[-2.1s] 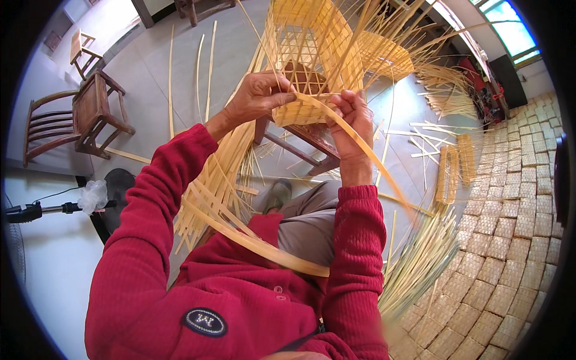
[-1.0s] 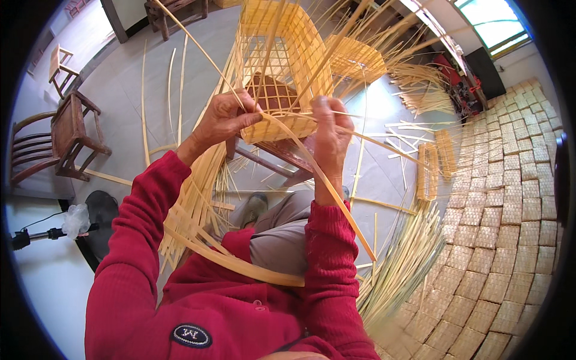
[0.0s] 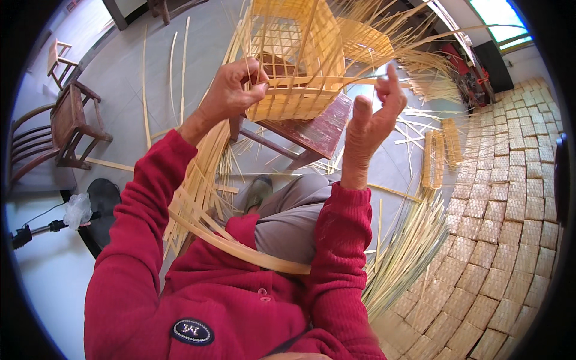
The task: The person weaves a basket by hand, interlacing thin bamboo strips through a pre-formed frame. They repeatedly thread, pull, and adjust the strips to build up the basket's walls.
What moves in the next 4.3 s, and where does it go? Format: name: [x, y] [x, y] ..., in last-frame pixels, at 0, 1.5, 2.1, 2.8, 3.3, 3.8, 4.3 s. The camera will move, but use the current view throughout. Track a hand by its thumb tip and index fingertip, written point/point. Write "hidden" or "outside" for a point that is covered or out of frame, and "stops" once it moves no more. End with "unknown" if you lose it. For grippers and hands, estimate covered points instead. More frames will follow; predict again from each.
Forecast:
partly woven bamboo basket: [293, 56] [293, 78] [282, 58] [277, 57] [279, 59] [275, 62] [276, 64]
flat bamboo strip: [337, 81] [309, 85] [308, 92] [300, 99] [300, 97] [303, 98] [313, 88]
left hand: [261, 83]/[261, 83] [268, 81]/[271, 75] [251, 93]/[254, 82] [233, 80]/[234, 52] [233, 72]/[229, 61] [229, 96]/[230, 79] [294, 100]/[301, 92]
right hand: [363, 89]/[386, 73] [316, 109]/[312, 104] [319, 111]/[313, 104] [313, 111]/[310, 108] [313, 112]/[307, 106] [315, 112]/[314, 107] [314, 111]/[309, 104]

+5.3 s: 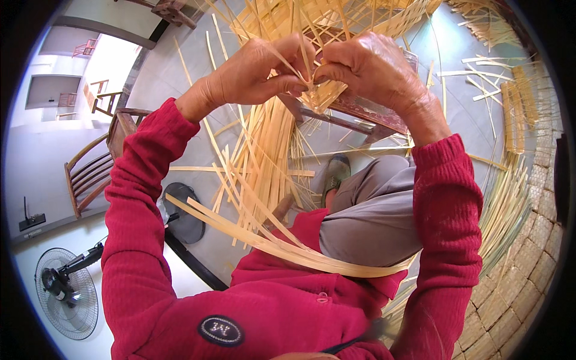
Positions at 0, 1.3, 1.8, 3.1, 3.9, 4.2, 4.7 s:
partly woven bamboo basket: [315, 31] [346, 10] [344, 11] [347, 15] [334, 21] [324, 27] [350, 27]
flat bamboo strip: [311, 81] [348, 52] [339, 69] [350, 33] [317, 41] [282, 52] [314, 51]
left hand: [306, 87]/[309, 69] [303, 64]/[301, 62] [307, 63]/[306, 57] [306, 52]/[314, 41] [236, 53]/[235, 33] [203, 59]/[198, 46] [249, 41]/[247, 35]
right hand: [317, 75]/[334, 69] [358, 55]/[355, 45] [335, 46]/[321, 34] [399, 25]/[392, 24] [404, 45]/[400, 29] [398, 55]/[399, 41] [397, 56]/[397, 63]

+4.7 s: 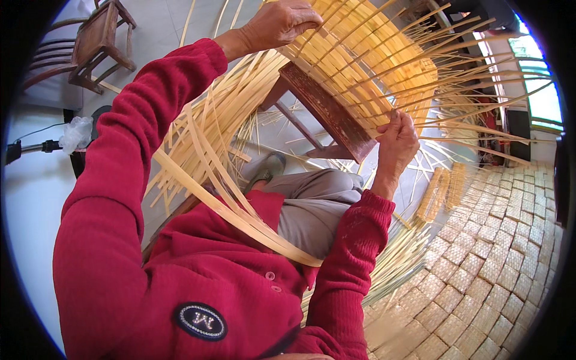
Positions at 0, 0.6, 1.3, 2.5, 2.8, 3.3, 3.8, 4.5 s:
small bunch of bamboo strips: [239, 216] [239, 216] [241, 226] [266, 215] [253, 196] [200, 227] [212, 204] [219, 193]
left hand: [315, 27]/[318, 22] [213, 155]/[216, 143] [184, 248]/[185, 230] [226, 207]/[232, 196] [184, 161]/[186, 150] [162, 177]/[178, 168] [222, 115]/[222, 109] [227, 110]/[228, 110]
right hand: [398, 111]/[393, 114] [388, 164]/[393, 149] [299, 277]/[305, 264] [318, 271]/[331, 263] [324, 282]/[332, 269] [287, 260]/[276, 239] [275, 252]/[269, 229] [273, 241]/[268, 225]

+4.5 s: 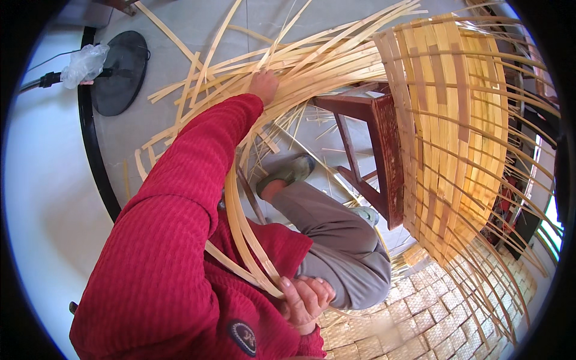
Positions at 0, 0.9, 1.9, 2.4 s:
small bunch of bamboo strips: [241, 234] [232, 250] [245, 308] [245, 308]
flat bamboo strip: hidden [313, 36] [389, 164] [418, 261]
left hand: [272, 86]/[272, 85] [281, 46]/[276, 50] unknown
right hand: [283, 297]/[282, 280] [287, 290]/[286, 276] [371, 357]/[406, 344] outside/[406, 351]

